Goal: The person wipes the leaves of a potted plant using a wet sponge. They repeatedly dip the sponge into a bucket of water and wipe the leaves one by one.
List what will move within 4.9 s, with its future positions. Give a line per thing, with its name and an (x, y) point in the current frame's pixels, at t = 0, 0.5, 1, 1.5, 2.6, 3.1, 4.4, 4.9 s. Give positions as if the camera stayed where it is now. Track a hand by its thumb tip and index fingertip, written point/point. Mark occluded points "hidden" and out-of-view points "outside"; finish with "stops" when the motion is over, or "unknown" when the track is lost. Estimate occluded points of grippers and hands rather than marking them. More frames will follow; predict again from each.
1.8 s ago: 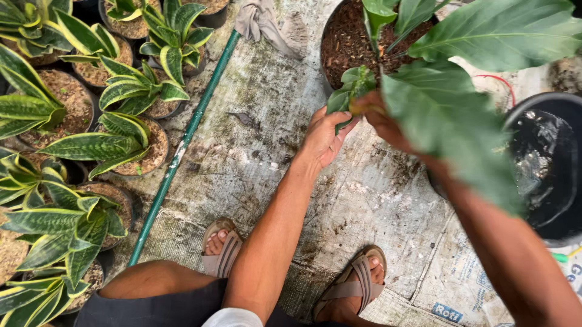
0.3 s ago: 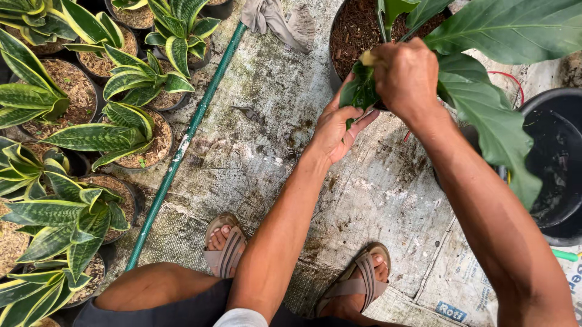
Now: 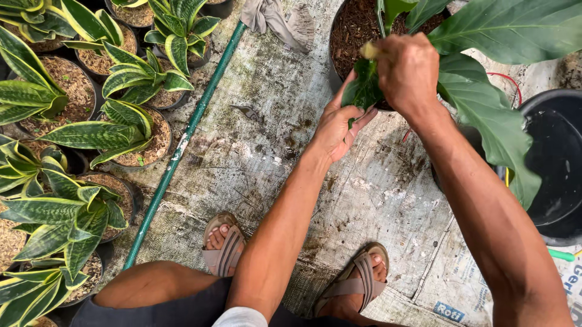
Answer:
yellow sponge: (370, 51) (352, 95) (354, 77) (363, 84) (369, 68) (358, 90) (545, 176) (531, 160)
left hand: (361, 114)/(354, 74) (360, 113)/(362, 75) (362, 115)/(365, 83) (336, 88)/(364, 80) (357, 97)/(359, 75) (333, 71)/(367, 75) (380, 94)/(382, 102) (414, 111)/(424, 100)
right hand: (379, 58)/(369, 49) (380, 87)/(360, 83) (373, 82)/(360, 76) (383, 88)/(362, 94) (382, 65)/(379, 59) (370, 92)/(359, 93) (548, 170)/(543, 162) (531, 166)/(522, 153)

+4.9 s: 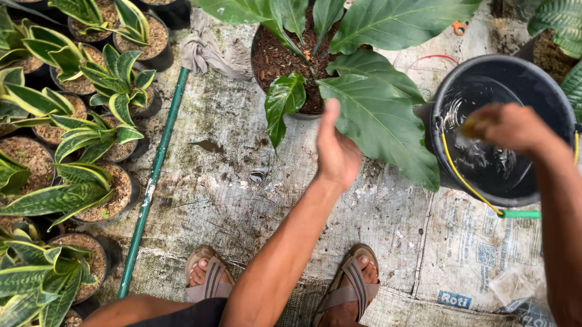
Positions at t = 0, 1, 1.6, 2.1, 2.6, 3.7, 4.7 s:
yellow sponge: (476, 126) (373, 70) (313, 111) (310, 102) (321, 81) (344, 78) (308, 140)
left hand: (330, 108)/(346, 96) (332, 127)/(345, 117) (335, 131)/(321, 99) (337, 136)/(324, 98) (331, 130)/(322, 92) (288, 112)/(321, 93) (289, 113)/(328, 126)
right hand: (477, 131)/(468, 122) (382, 88)/(370, 82) (338, 109)/(324, 103) (326, 108)/(318, 105) (330, 89)/(323, 83) (357, 89)/(346, 77) (334, 151)/(318, 141)

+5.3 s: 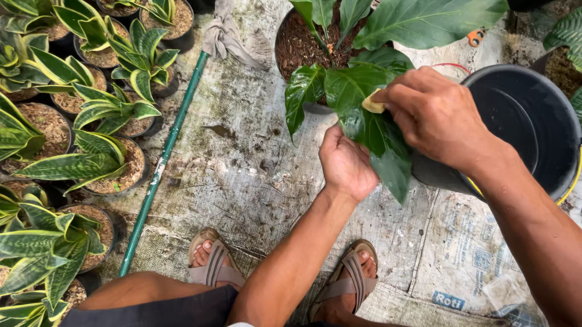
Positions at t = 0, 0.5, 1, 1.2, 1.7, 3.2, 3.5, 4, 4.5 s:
yellow sponge: (374, 102) (370, 153) (374, 173) (375, 205) hidden (362, 258) (316, 197) (349, 119) (324, 70)
left hand: (339, 118)/(366, 104) (329, 104)/(382, 94) (353, 102)/(373, 78) (340, 84)/(370, 75) (393, 67)/(358, 41) (405, 61)/(395, 63) (329, 127)/(329, 66) (320, 116)/(324, 69) (318, 45)/(328, 49)
right hand: (396, 109)/(382, 98) (398, 179)/(378, 162) (382, 196)/(375, 180) (389, 214)/(381, 202) (390, 82)/(374, 78) (380, 249)/(369, 239) (324, 187)/(320, 186) (355, 123)/(352, 121) (325, 79)/(337, 66)

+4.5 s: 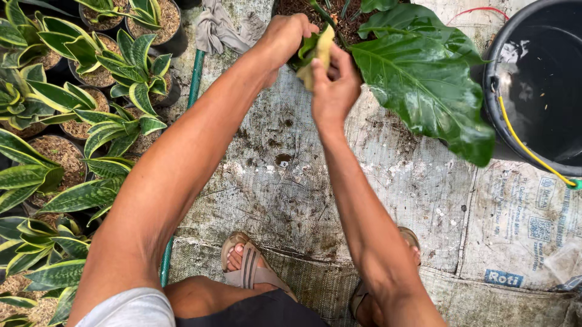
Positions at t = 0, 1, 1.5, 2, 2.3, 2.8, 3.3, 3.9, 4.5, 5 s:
yellow sponge: (316, 56) (330, 44) (307, 48) (300, 42) (317, 50) (295, 81) (293, 62) (290, 111) hidden hidden
potted plant with broad green leaves: (333, 22) (333, 22) (333, 22) (333, 22) (333, 22) (333, 22) (333, 22) (333, 22) (342, 17) (333, 8)
left hand: (304, 30)/(317, 32) (295, 39)/(315, 37) (299, 34)/(313, 43) (318, 45)/(317, 41) (302, 68)/(282, 22) (293, 28)/(295, 33) (284, 19)/(295, 20) (288, 13)/outside (289, 76)/(281, 65) outside/(274, 22)
right hand: (319, 66)/(330, 48) (336, 43)/(339, 26) (314, 61)/(313, 44) (318, 48)/(314, 38) (331, 52)/(329, 45) (307, 70)/(307, 62) (301, 72)/(300, 54) (305, 111)/(296, 101) (429, 47)/(424, 40) (398, 62)/(391, 66)

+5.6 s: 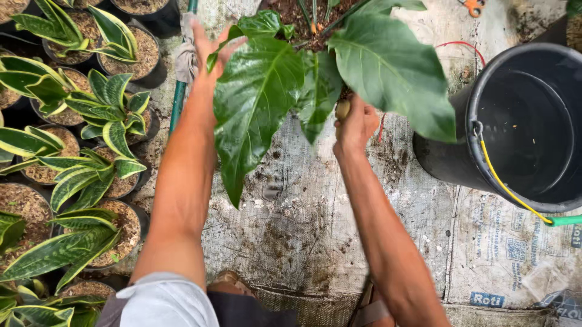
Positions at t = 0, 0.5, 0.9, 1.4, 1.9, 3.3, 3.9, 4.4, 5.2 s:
yellow sponge: (343, 109) (526, 104) (458, 114) (378, 126) (307, 50) (297, 71) (309, 87) (292, 79) (299, 158)
left hand: (196, 23)/(208, 17) (278, 114)/(296, 103) (304, 80)/(305, 83) (308, 83)/(318, 82) (303, 95)/(311, 95) (299, 97)/(303, 83) (294, 111)/(295, 84) (288, 110)/(295, 86) (243, 119)/(292, 92)
right hand: (355, 97)/(350, 104) (520, 121)/(529, 98) (497, 137)/(500, 120) (385, 129)/(381, 127) (316, 66)/(314, 58) (313, 73)/(313, 71) (321, 83)/(317, 82) (307, 83)/(299, 85) (325, 161)/(311, 160)

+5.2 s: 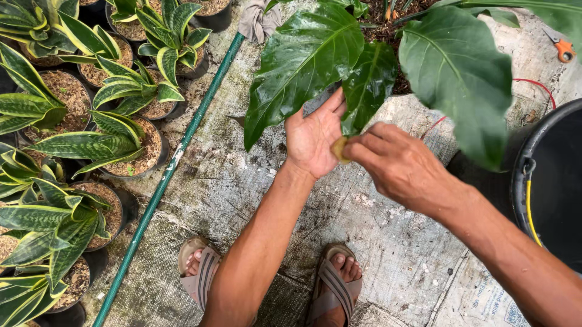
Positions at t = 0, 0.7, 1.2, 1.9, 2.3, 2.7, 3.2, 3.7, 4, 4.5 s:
yellow sponge: (341, 149) (347, 190) (406, 116) (388, 70) (374, 90) (349, 96) (354, 74) (354, 113) (355, 136) (369, 152)
left hand: (300, 92)/(358, 82) (346, 107)/(354, 86) (400, 113)/(400, 60) (354, 46)/(367, 38) (347, 44)/(370, 33) (348, 36)/(359, 41) (352, 48)/(374, 36) (352, 56)/(374, 39) (358, 58)/(374, 41) (372, 65)/(387, 42)
right hand: (365, 161)/(353, 155) (360, 195)/(357, 188) (422, 118)/(413, 115) (393, 63)/(398, 55) (381, 86)/(377, 77) (362, 88)/(362, 82) (366, 84)/(362, 67) (357, 129)/(354, 108) (360, 161)/(356, 139) (387, 145)/(379, 130)

